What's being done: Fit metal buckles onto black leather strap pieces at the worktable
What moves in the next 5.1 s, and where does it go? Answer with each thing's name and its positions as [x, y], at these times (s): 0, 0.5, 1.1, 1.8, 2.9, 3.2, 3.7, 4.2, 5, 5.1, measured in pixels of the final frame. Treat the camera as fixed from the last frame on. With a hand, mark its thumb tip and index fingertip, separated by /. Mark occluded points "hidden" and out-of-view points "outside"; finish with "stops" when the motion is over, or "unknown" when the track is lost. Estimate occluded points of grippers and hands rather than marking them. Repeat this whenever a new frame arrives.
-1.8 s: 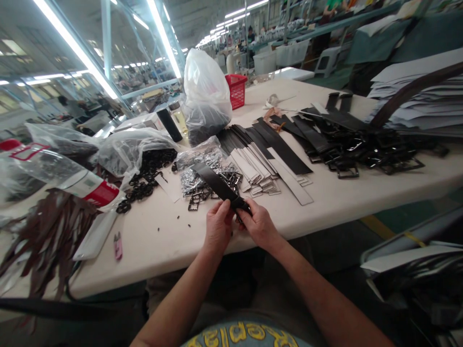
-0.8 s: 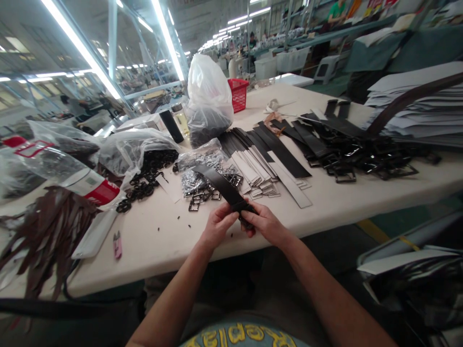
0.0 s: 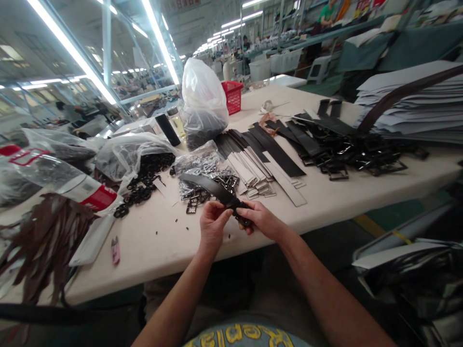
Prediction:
black leather strap with buckle: [218, 192] [215, 193] [217, 195] [217, 196] [222, 192] [219, 192] [204, 201] [259, 123] hidden hidden
black leather strap with pale underside: [285, 179] [285, 179] [285, 179] [285, 179] [285, 179] [285, 179] [285, 179] [285, 179] [284, 184] [277, 187]
left hand: [232, 210]/[221, 209] [232, 213]/[225, 201] [231, 222]/[222, 218] [230, 219]/[222, 219] [231, 216]/[227, 217] [230, 213]/[230, 209] [223, 215]/[218, 207] [227, 214]/[226, 205] [235, 220]/[238, 215] [236, 220]/[239, 216]
right hand: [236, 210]/[237, 214] [234, 212]/[236, 216] [233, 222]/[234, 222] [232, 216]/[234, 218] [234, 212]/[235, 216] [232, 218]/[234, 219] [221, 227]/[227, 223] [261, 135]/[265, 137] [272, 166]/[279, 163] [269, 168]/[276, 166]

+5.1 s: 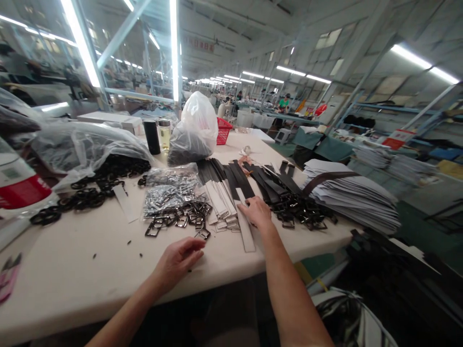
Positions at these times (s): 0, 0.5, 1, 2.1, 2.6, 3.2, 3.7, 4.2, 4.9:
black leather strap with pale underside: [245, 225] [245, 229] [218, 190] [235, 256] [243, 253] [241, 250] [248, 253] [259, 255] [255, 256]
left hand: [202, 252]/[205, 247] [202, 253]/[206, 248] [201, 236]/[200, 222] [178, 240]/[183, 242] [188, 246]/[186, 238] [196, 245]/[199, 245] [203, 268]/[192, 276] [201, 248]/[202, 245] [184, 228]/[186, 218]
right hand: [241, 204]/[246, 204] [238, 209]/[242, 208] [228, 213]/[222, 206] [186, 253]/[189, 237] [195, 247]/[195, 248] [193, 248]/[195, 247] [201, 242]/[201, 243] [226, 228]/[227, 228] [225, 230]/[227, 227]

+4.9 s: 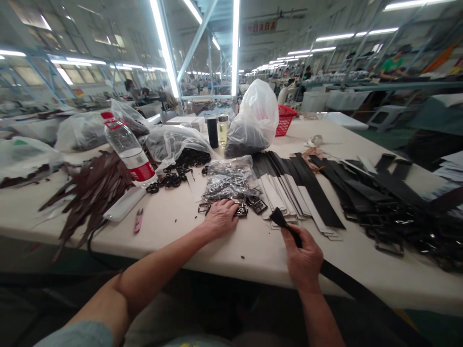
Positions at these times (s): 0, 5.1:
heap of black metal clasps: [177, 171] [185, 163]
left hand: [239, 217]/[241, 209] [200, 160]/[203, 154]

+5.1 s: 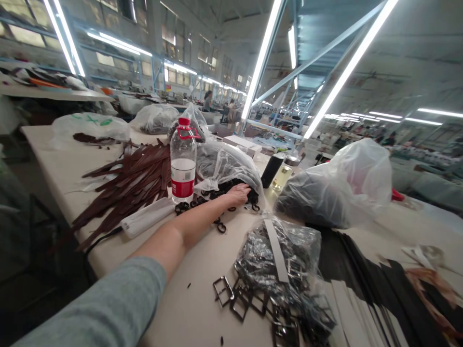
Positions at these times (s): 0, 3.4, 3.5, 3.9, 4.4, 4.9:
small metal keeper loop: hidden [166, 275] [171, 282] [193, 308] outside outside
heap of black metal clasps: [228, 196] [206, 228] stops
left hand: [245, 198]/[250, 192] [168, 271]/[165, 271] [171, 297]/[172, 292] [195, 314]/[192, 316] outside outside

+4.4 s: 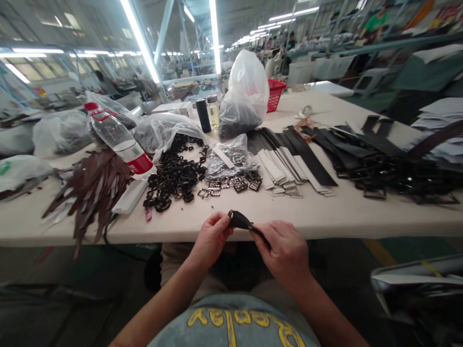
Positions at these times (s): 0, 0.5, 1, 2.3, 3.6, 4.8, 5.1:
black leather strap with pale underside: [260, 235] [257, 240] [256, 236] [279, 228] [280, 227] [276, 225] [274, 224]
rectangular metal buckle: hidden hidden hidden [256, 184] [259, 204] [272, 217] [268, 216]
small metal keeper loop: [231, 215] [239, 227] [257, 231] hidden hidden hidden hidden
left hand: [229, 217]/[226, 223] [242, 233]/[242, 226] [249, 234]/[249, 234] [253, 184]/[257, 188] [259, 194]/[250, 197] [270, 213]/[264, 218] [268, 209]/[260, 213]
right hand: [255, 230]/[254, 232] [256, 239]/[255, 242] [254, 244]/[255, 229] [277, 227]/[277, 238] [280, 228]/[278, 238] [275, 227]/[273, 234] [275, 230]/[273, 237]

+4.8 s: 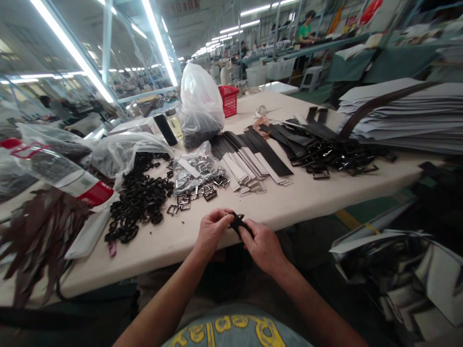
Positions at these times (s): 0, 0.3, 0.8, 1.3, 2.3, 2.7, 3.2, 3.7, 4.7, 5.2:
black leather strap with pale underside: [242, 226] [240, 225] [234, 214] [232, 216] [236, 245] [248, 219] [264, 187] [228, 194] [233, 178] [226, 175]
rectangular metal buckle: [236, 220] [233, 219] [239, 226] [238, 228] hidden hidden hidden [228, 219] [239, 192] [236, 197]
small metal keeper loop: hidden hidden hidden hidden hidden hidden hidden [228, 199] [236, 183] [232, 187]
left hand: [233, 217]/[229, 222] [230, 213]/[225, 218] [240, 222]/[234, 221] [237, 220]/[225, 206] [231, 245]/[238, 220] unknown
right hand: [241, 228]/[241, 236] [241, 231]/[242, 238] [240, 230]/[238, 234] [237, 232]/[238, 240] [237, 242]/[242, 249] unknown

